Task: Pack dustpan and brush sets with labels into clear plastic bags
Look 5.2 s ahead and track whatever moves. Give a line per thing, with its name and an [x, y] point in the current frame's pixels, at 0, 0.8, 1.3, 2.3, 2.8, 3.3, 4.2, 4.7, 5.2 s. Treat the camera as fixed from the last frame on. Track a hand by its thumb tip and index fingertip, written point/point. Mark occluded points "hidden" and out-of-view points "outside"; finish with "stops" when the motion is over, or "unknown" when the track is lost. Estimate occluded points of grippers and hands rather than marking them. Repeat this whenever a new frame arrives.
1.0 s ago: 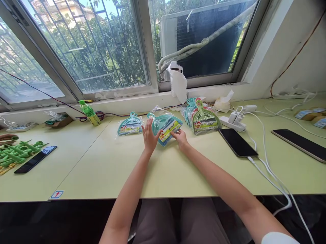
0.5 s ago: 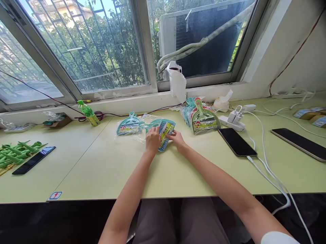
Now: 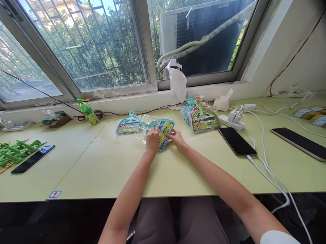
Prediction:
teal dustpan and brush set in clear bag: [162, 131] [163, 131] [164, 130] [164, 130] [162, 131] [163, 131] [167, 125] [168, 123] [170, 121]
left hand: [156, 134]/[159, 128] [159, 134]/[161, 127] [158, 134]/[162, 124] [166, 139]/[167, 128] [161, 134]/[164, 127] [161, 133]/[164, 129] [162, 131]/[161, 123] [156, 127]/[144, 124] [162, 127]/[164, 127]
right hand: [163, 134]/[166, 131] [165, 133]/[167, 130] [166, 132]/[168, 130] [167, 131]/[169, 128] [166, 133]/[167, 130] [165, 133]/[166, 130] [171, 128]/[173, 126] [172, 127]/[175, 126] [174, 126]/[176, 125]

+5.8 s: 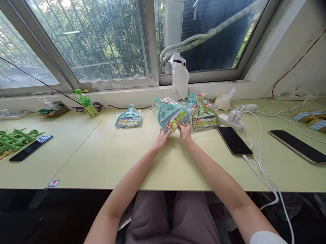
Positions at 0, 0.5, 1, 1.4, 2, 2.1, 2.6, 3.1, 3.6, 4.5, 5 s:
teal dustpan and brush set in clear bag: [172, 116] [169, 118] [169, 119] [169, 120] [169, 120] [168, 120] [167, 121] [169, 119] stops
left hand: [171, 130]/[167, 126] [165, 128]/[162, 122] [162, 129]/[161, 126] [160, 128]/[161, 127] [161, 130]/[165, 127] [162, 130]/[166, 125] [162, 129]/[164, 132] [162, 129]/[163, 125] [162, 124]/[151, 118] [165, 126]/[158, 119] [165, 126]/[157, 118]
right hand: [176, 121]/[178, 120] [172, 124]/[175, 122] [172, 124]/[176, 123] [173, 124]/[176, 122] [172, 125]/[175, 124] [171, 125]/[174, 124] [171, 126]/[174, 124] [173, 124]/[176, 122] [174, 123]/[177, 122] [176, 123]/[176, 122] [176, 121]/[175, 122]

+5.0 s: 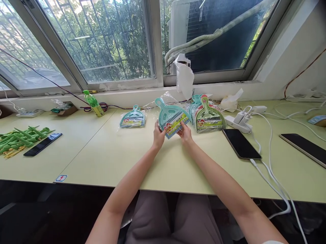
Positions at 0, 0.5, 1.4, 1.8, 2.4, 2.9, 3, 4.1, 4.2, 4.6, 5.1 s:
teal dustpan and brush set in clear bag: [172, 119] [171, 120] [178, 118] [179, 116] [172, 119] [182, 119] [180, 118] [171, 118] stops
left hand: [169, 126]/[161, 118] [167, 126]/[151, 118] [176, 134]/[176, 126] [176, 130]/[180, 131] [166, 125]/[165, 123] [179, 135]/[182, 135] [177, 132]/[179, 132] [170, 130]/[166, 124] [170, 130]/[166, 124] [170, 130]/[165, 122] [167, 127]/[164, 123]
right hand: [180, 121]/[179, 122] [174, 124]/[178, 123] [179, 124]/[184, 124] [180, 122]/[185, 121] [174, 124]/[179, 122] [183, 124]/[187, 123] [182, 124]/[187, 123] [175, 124]/[178, 122] [175, 124]/[178, 122] [176, 124]/[179, 122] [177, 121]/[176, 123]

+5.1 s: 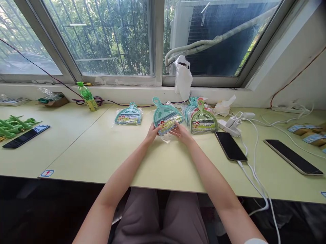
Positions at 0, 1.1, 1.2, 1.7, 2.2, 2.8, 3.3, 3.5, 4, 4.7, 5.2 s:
teal dustpan and brush set in clear bag: [167, 118] [166, 118] [166, 118] [163, 121] [159, 120] [157, 126] [157, 125] [158, 124] [161, 124] [167, 121] [164, 120]
right hand: [173, 121]/[172, 123] [172, 126]/[174, 125] [172, 126]/[174, 125] [178, 122]/[174, 125] [174, 124]/[176, 116] [168, 131]/[166, 123] [171, 125]/[168, 127] [172, 123]/[169, 123] [172, 124]/[174, 118] [177, 124]/[178, 124] [173, 124]/[174, 123]

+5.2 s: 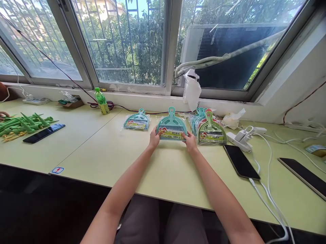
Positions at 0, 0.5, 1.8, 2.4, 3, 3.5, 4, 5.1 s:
teal dustpan and brush set in clear bag: [172, 127] [172, 129] [166, 133] [165, 134] [167, 132] stops
left hand: [162, 130]/[160, 124] [163, 131]/[160, 125] [160, 134]/[160, 133] [162, 140]/[161, 135] [164, 141]/[164, 130] [164, 139]/[163, 130] [163, 130]/[160, 123] [164, 133]/[159, 131]
right hand: [181, 132]/[182, 131] [182, 132]/[181, 132] [173, 143]/[174, 131] [176, 135]/[174, 133] [177, 135]/[177, 130] [176, 136]/[178, 136] stops

